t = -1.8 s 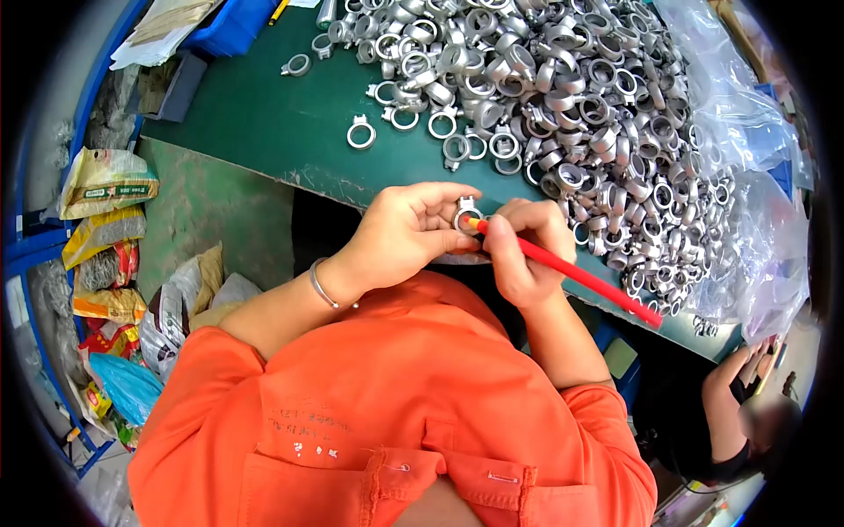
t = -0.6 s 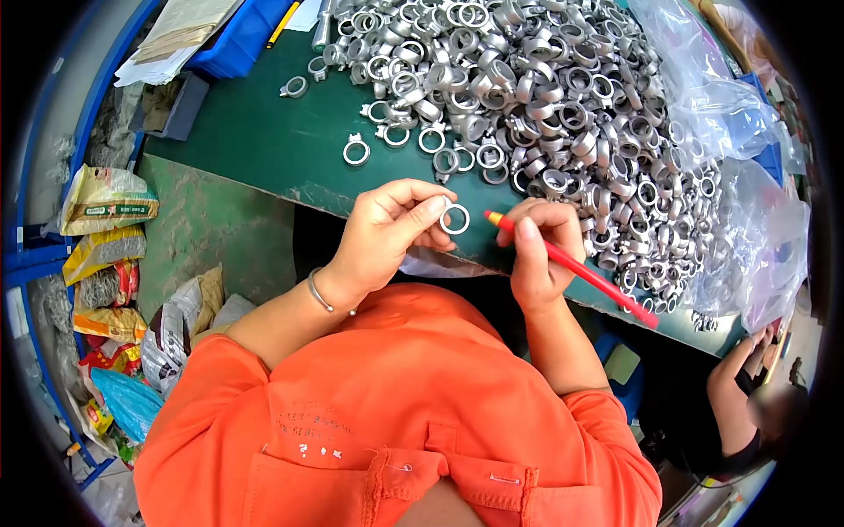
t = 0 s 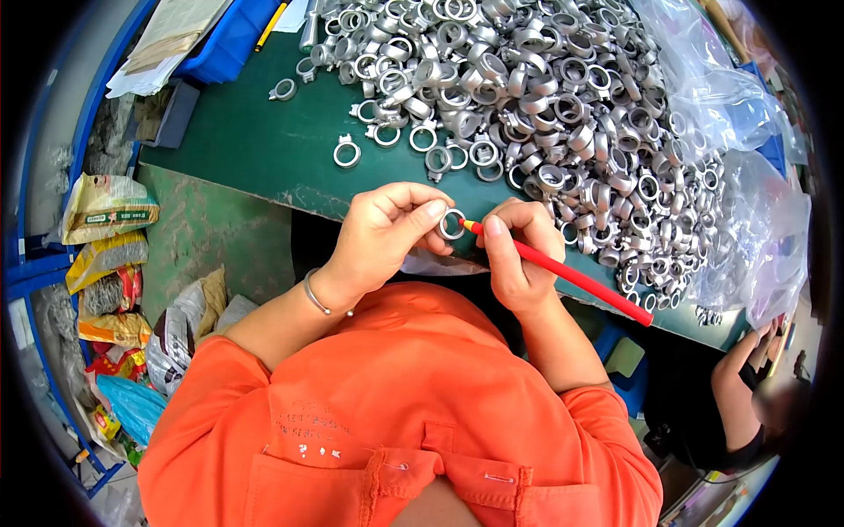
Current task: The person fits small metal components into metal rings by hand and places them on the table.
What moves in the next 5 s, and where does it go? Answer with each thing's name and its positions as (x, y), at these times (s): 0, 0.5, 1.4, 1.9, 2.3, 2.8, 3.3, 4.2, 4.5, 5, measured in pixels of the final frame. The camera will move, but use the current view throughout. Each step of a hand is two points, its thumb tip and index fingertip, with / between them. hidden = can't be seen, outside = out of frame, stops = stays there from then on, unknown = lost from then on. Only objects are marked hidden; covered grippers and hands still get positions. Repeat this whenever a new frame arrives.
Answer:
red marking pencil: (562, 270) (565, 270) (757, 195) (766, 135) hidden (803, 219) hidden outside outside (538, 221)
clear plastic bag: (703, 76) (703, 76) (703, 76) (703, 76) outside (667, 19) outside outside outside hidden
left hand: (437, 204)/(450, 205) (433, 201)/(448, 199) (439, 209)/(447, 216) (446, 216)/(455, 215) outside outside unknown
right hand: (487, 219)/(492, 227) (507, 212)/(505, 207) (773, 134)/(771, 138) (753, 93)/(782, 117) unknown

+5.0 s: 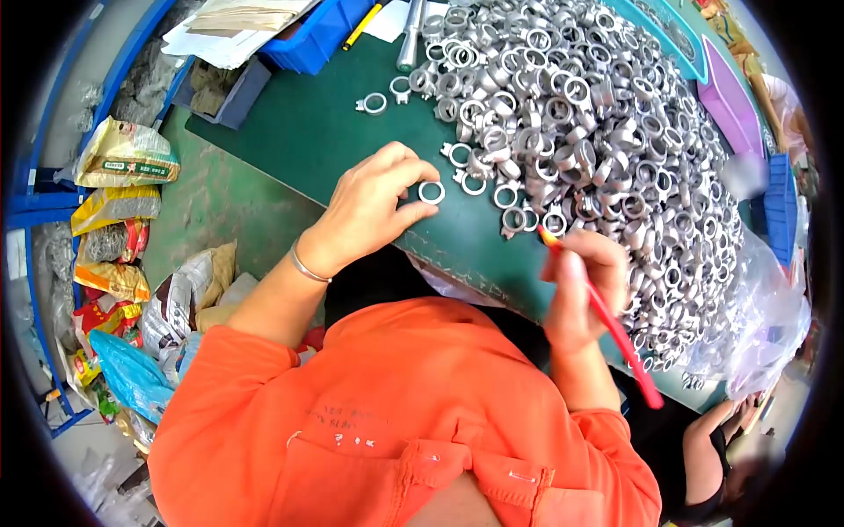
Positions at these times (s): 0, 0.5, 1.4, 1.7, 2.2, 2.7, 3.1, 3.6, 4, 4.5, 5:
red marking pencil: (604, 314) (531, 299) (536, 297) (532, 299) (525, 296) (544, 300) (553, 301) (548, 313) (573, 336) (527, 308) (551, 342)
silver metal ring: (431, 191) (484, 231) (486, 246) (484, 246) (492, 243) (486, 243) (482, 243) (484, 262) (461, 296) hidden hidden
silver metal ring: (514, 220) (514, 220) (514, 220) (514, 220) (514, 220) (514, 220) (514, 220) (514, 220) (514, 220) (509, 241) (520, 280)
left hand: (432, 208)/(429, 181) (470, 247)/(472, 243) (480, 268)/(469, 215) (478, 268)/(468, 214) (476, 260)/(476, 240) (460, 240)/(460, 232) (459, 258)/(458, 247) (464, 274)/(465, 255) (450, 300)/(457, 297) (458, 264)/(469, 252) (478, 348)/(488, 322)
right hand: (563, 255)/(563, 240) (485, 252)/(509, 235) (490, 263)/(525, 242) (489, 263)/(521, 249) (490, 253)/(521, 243) (487, 263)/(530, 229) (506, 252)/(531, 228) (494, 276)/(533, 255) (566, 271)/(576, 277) (517, 260)/(523, 260) (520, 295)/(546, 301)

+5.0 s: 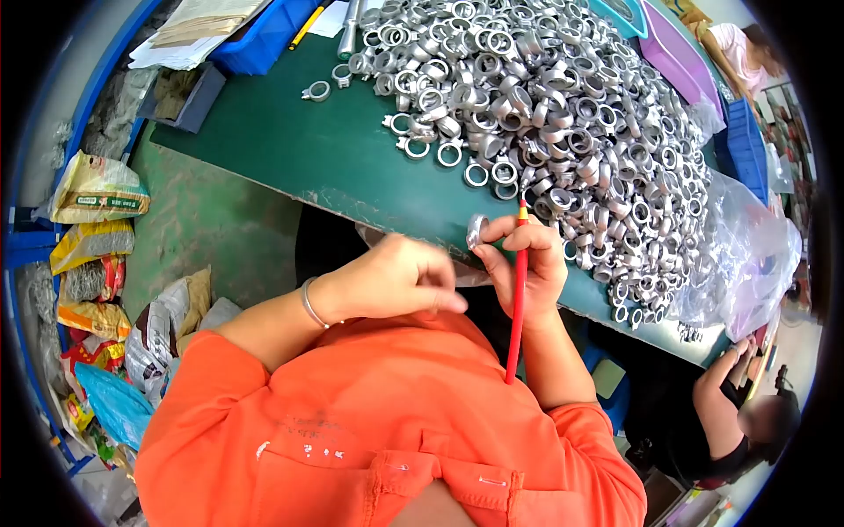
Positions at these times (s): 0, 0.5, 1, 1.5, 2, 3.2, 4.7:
red marking pencil: (520, 287) (544, 296) (529, 287) (523, 285) (529, 284) (574, 277) (545, 299)
silver metal ring: (476, 232) (473, 252) (469, 237) (472, 240) (482, 236) (474, 243) (453, 244)
silver metal ring: hidden hidden hidden hidden hidden (565, 203) (504, 244)
left hand: (445, 312)/(452, 284) (463, 258)/(470, 240) (459, 253)/(455, 191) (459, 251)/(455, 190) (457, 244)/(464, 230) (467, 219)/(480, 225) (492, 262)/(491, 242)
right hand: (477, 245)/(504, 242) (486, 264)/(524, 247) (472, 256)/(508, 244) (472, 248)/(507, 231) (473, 251)/(516, 231) (568, 224)/(581, 221) (494, 261)/(537, 249)

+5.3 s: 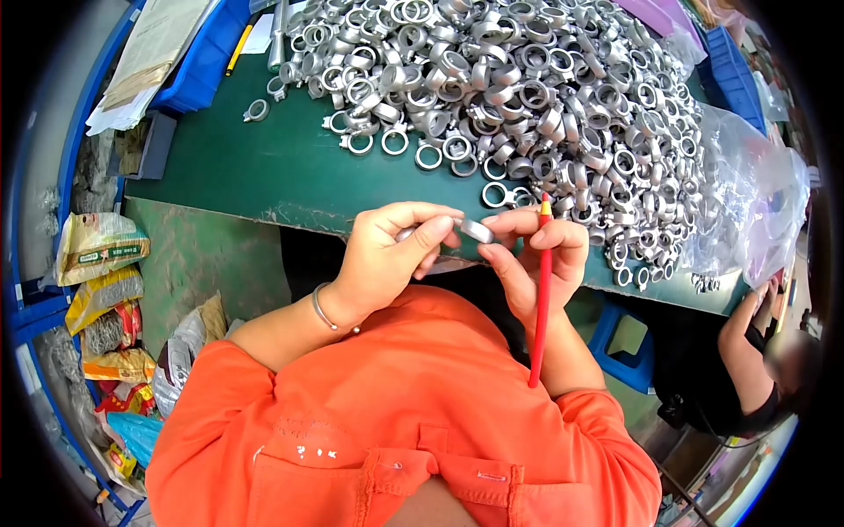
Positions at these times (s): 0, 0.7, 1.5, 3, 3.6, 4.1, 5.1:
red marking pencil: (543, 290) (530, 279) (535, 292) (523, 293) (524, 244) (518, 276) (521, 276)
silver metal ring: (405, 235) (419, 229) (416, 255) (398, 252) (376, 223) (385, 236) (380, 228)
silver metal ring: (475, 231) (478, 213) (477, 231) (432, 235) (392, 233) hidden hidden
silver metal ring: hidden hidden hidden hidden (448, 180) (441, 220) (452, 223)
left hand: (443, 221)/(456, 215) (456, 222)/(457, 218) (461, 257)/(465, 247) (419, 219)/(439, 203) (386, 195)/(402, 193) (432, 241)/(432, 234) (429, 229)/(424, 210)
right hand: (482, 247)/(533, 235) (483, 234)/(502, 236) (480, 257)/(520, 231) (458, 246)/(493, 239) (459, 198)/(487, 179) (463, 232)/(491, 218) (462, 234)/(495, 209)

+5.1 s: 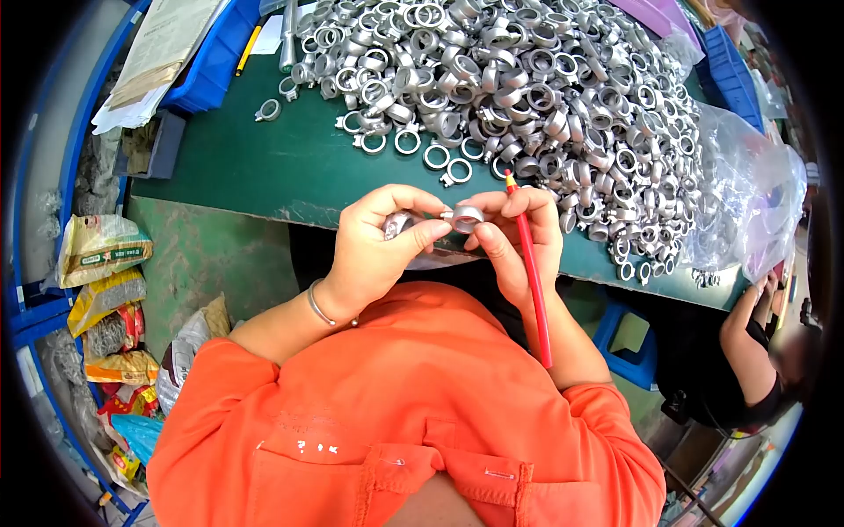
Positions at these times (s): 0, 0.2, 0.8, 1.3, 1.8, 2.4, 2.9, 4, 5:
red marking pencil: (531, 269) (537, 269) (532, 272) (518, 272) (520, 268) (523, 265) (522, 264) (534, 250) (600, 206)
silver metal ring: (396, 224) (396, 226) (395, 226) (402, 231) (399, 224) (404, 224) (394, 223) (399, 218) (341, 232)
silver metal ring: (466, 219) (468, 221) (465, 220) (458, 217) (454, 218) (454, 219) (447, 206) hidden (350, 203)
left hand: (443, 224)/(438, 207) (443, 227)/(439, 209) (438, 223)/(439, 216) (446, 223)/(449, 228) (442, 216)/(449, 205) (449, 223)/(449, 213) (433, 208)/(447, 188) (437, 205)/(445, 193) (345, 169)/(372, 182)
right hand: (475, 229)/(506, 205) (483, 228)/(515, 211) (484, 222)/(513, 211) (457, 242)/(497, 214) (459, 234)/(504, 210) (465, 231)/(506, 209) (489, 212)/(490, 200) (469, 211)/(490, 190) (541, 144)/(550, 135)

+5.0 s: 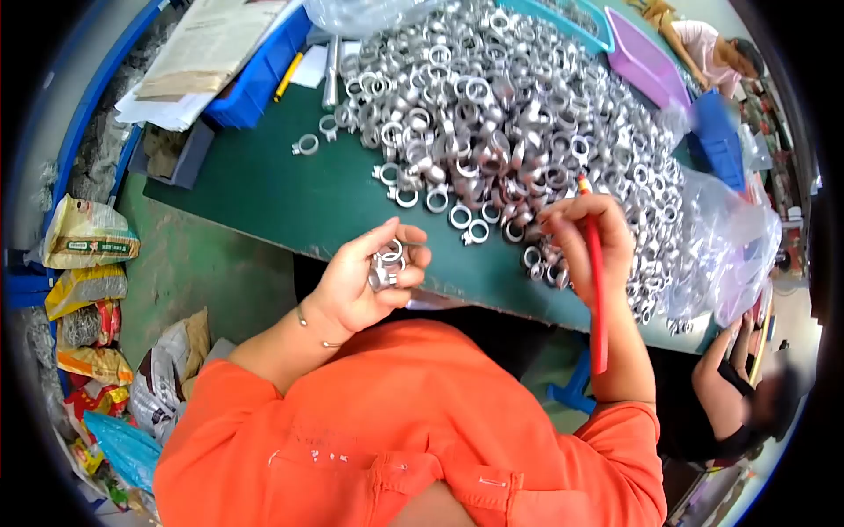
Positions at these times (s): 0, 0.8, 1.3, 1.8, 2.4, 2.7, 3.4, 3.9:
red marking pencil: (597, 273) (518, 323) (503, 339) (530, 331) (517, 333) (479, 284) (517, 313) (522, 316)
silver metal ring: (477, 231) (474, 276) (463, 283) (470, 293) (466, 284) (422, 263) (415, 282) (419, 277)
silver metal ring: (460, 216) (460, 216) (460, 216) (460, 216) (460, 216) (459, 216) (454, 268) (464, 273)
left hand: (387, 220)/(414, 236) (446, 270)/(453, 275) (466, 300)/(461, 297) (463, 308)/(463, 301) (457, 289)/(463, 275) (423, 258)/(434, 246) (451, 286)/(448, 282) (445, 283)/(449, 270)
right hand: (556, 221)/(566, 215) (485, 289)/(510, 269) (472, 307)/(497, 301) (484, 299)/(509, 280) (473, 301)/(510, 289) (472, 241)/(478, 233) (482, 266)/(501, 260) (472, 288)/(507, 266)

